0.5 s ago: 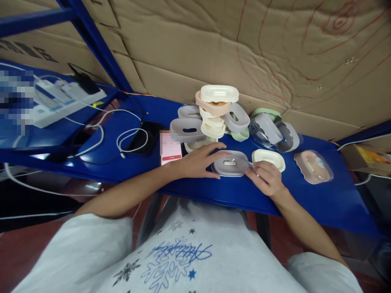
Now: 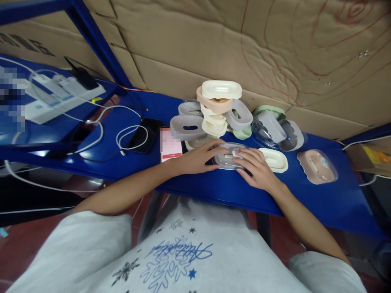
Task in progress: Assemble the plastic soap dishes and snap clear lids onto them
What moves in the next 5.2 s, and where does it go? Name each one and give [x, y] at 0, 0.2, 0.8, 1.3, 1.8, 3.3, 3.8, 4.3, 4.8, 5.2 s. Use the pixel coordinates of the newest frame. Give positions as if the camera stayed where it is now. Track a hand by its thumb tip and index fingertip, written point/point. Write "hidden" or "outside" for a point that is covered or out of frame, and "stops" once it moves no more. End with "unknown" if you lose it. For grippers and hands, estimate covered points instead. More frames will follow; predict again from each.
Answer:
lavender soap dish: [230, 156] [230, 156] [230, 159] [229, 160] [268, 193] [306, 170] stops
clear plastic lid: [230, 155] [231, 154] [230, 157] [230, 158] [268, 191] [307, 169] stops
lavender soap dish: [187, 127] [187, 127] [187, 127] [187, 127] [187, 127] [205, 136] [209, 139] [217, 149] [226, 177] [233, 185]
cream soap dish base: [199, 142] [199, 142] [199, 142] [199, 142] [206, 141] [213, 153] [216, 159] [240, 153] [240, 150] [236, 152]
left hand: [220, 166]/[229, 153] [221, 166]/[229, 151] [218, 168]/[227, 155] [218, 168]/[226, 156] [214, 155]/[214, 150] [193, 137]/[203, 131] [207, 147]/[203, 143] [215, 163]/[211, 157] [221, 193]/[217, 191] [224, 198]/[219, 200]
right hand: [239, 170]/[231, 159] [240, 168]/[230, 157] [237, 173]/[228, 164] [234, 174]/[230, 157] [269, 208]/[272, 190] [233, 172]/[225, 158] [227, 173]/[220, 159] [237, 166]/[236, 164] [241, 162]/[238, 159] [238, 167]/[233, 162]

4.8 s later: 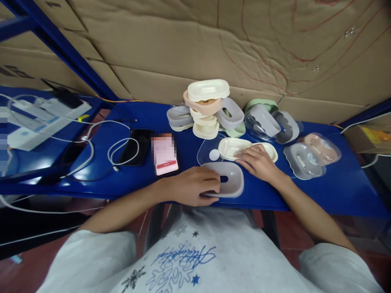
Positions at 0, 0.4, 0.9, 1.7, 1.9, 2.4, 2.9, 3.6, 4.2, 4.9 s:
lavender soap dish: [222, 180] [231, 187] [228, 160] [232, 155] [230, 157] [226, 162] [228, 162] [227, 167] [227, 167] [230, 174]
cream soap dish base: [235, 149] [231, 151] [230, 158] [228, 169] [226, 171] hidden hidden hidden hidden hidden
clear plastic lid: [211, 151] [211, 151] [211, 151] hidden hidden hidden hidden [204, 140] [227, 161] [229, 169]
cream soap dish base: [208, 90] [208, 90] [208, 90] [208, 90] [208, 90] [208, 90] [191, 132] [185, 149] stops
left hand: [219, 198]/[215, 195] [223, 201]/[219, 203] [221, 175]/[223, 174] [207, 153]/[212, 148] [212, 160]/[216, 151] [213, 175]/[216, 167] [196, 157]/[194, 153] [194, 129]/[196, 135] [213, 169]/[218, 145] [223, 189]/[228, 167]
right hand: [237, 161]/[234, 158] [235, 166]/[229, 162] [234, 178]/[230, 164] [237, 168]/[235, 157] [234, 175]/[230, 162] [232, 178]/[222, 168] [234, 173]/[228, 164] [229, 171]/[231, 147] [245, 176]/[237, 152] [241, 165]/[232, 151]

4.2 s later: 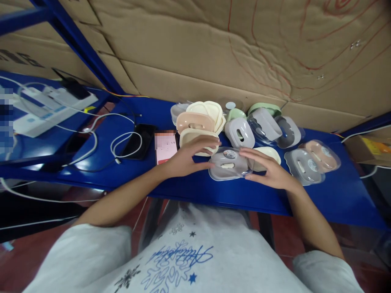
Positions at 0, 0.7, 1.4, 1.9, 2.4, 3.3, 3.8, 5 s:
lavender soap dish: [228, 167] [231, 174] [228, 162] [231, 162] [231, 161] [372, 189] [337, 186] [340, 189]
clear plastic lid: [229, 161] [230, 170] [228, 159] [231, 160] [231, 159] [375, 187] [339, 185] [341, 188]
peach soap dish: [195, 124] [195, 124] [195, 124] [195, 124] [195, 124] [194, 135] [196, 136] [218, 155]
cream soap dish base: [198, 140] [198, 140] [198, 140] [198, 140] [198, 140] [201, 161] [202, 159] [214, 177]
left hand: [214, 169]/[220, 145] [222, 189]/[228, 167] [219, 169]/[222, 157] [217, 165]/[222, 156] [216, 165]/[224, 156] [196, 158]/[204, 157] [195, 159]/[200, 154] [216, 168]/[215, 163]
right hand: [244, 178]/[238, 153] [241, 167]/[234, 152] [239, 173]/[237, 150] [235, 179]/[232, 155] [233, 179]/[232, 157] [337, 198]/outside [331, 186]/[363, 175] [228, 177]/[223, 164]

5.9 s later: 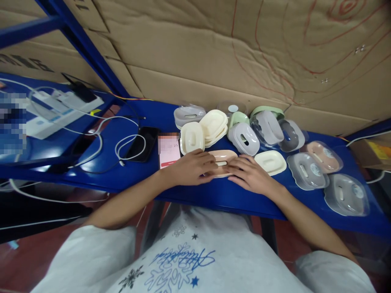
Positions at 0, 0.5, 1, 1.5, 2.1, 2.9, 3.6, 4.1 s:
peach soap dish: [221, 163] [221, 164] [221, 164] [222, 163] [222, 167] [222, 168] [332, 159] hidden
clear plastic lid: [264, 130] [264, 130] [269, 131] [278, 139] [223, 165] [223, 165] [335, 162] hidden
left hand: [214, 172]/[217, 167] [212, 160]/[209, 161] [215, 170]/[213, 165] [216, 178]/[220, 167] [216, 178]/[228, 160] [214, 179]/[225, 157] [217, 172]/[226, 154] [206, 151]/[206, 147]
right hand: [231, 176]/[225, 170] [267, 144]/[266, 139] [271, 140]/[272, 132] [274, 136]/[275, 131] [228, 181]/[221, 169] [227, 185]/[218, 166] [311, 174]/[346, 154] unknown

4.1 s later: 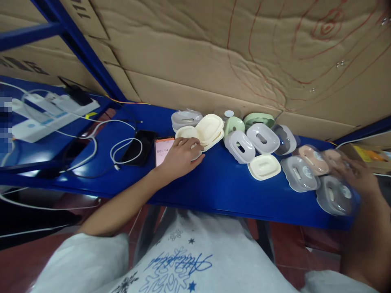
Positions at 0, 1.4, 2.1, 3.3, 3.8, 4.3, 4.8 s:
lavender soap dish: [239, 146] [224, 163] [226, 161] [224, 177] [226, 164] stops
cream soap dish base: [188, 136] [222, 177] hidden hidden hidden hidden hidden
clear plastic lid: [187, 119] [187, 119] [191, 118] [224, 173] [225, 160] stops
left hand: [203, 154]/[203, 151] [212, 177]/[221, 173] [192, 124]/[198, 119] [218, 187]/[229, 167] [217, 171]/[224, 159] stops

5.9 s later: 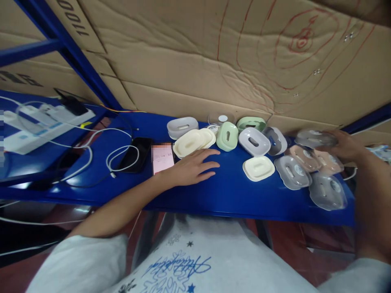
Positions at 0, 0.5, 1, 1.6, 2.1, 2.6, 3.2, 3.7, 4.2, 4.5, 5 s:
lavender soap dish: [316, 140] [309, 141] [303, 142] [298, 142] stops
clear plastic lid: [318, 138] [310, 139] [304, 140] [299, 140] stops
lavender soap dish: [254, 142] [254, 142] [254, 142] [254, 142] [243, 155] [229, 160] [229, 163] [223, 165] stops
cream soap dish base: [258, 168] [258, 168] [258, 168] [239, 163] [233, 167] [228, 173] hidden hidden hidden hidden hidden
clear plastic lid: hidden hidden hidden hidden [249, 142] [249, 142] [249, 142] [249, 142] [248, 142] [248, 141] [221, 163]
left hand: [214, 173]/[219, 168] [208, 163]/[212, 158] [204, 161]/[206, 155] [214, 167]/[219, 158] [218, 183]/[227, 174] [218, 179]/[227, 170] [217, 180]/[224, 171] [216, 177]/[221, 170] [214, 177]/[217, 173] [213, 178]/[214, 174] [214, 177]/[225, 162]

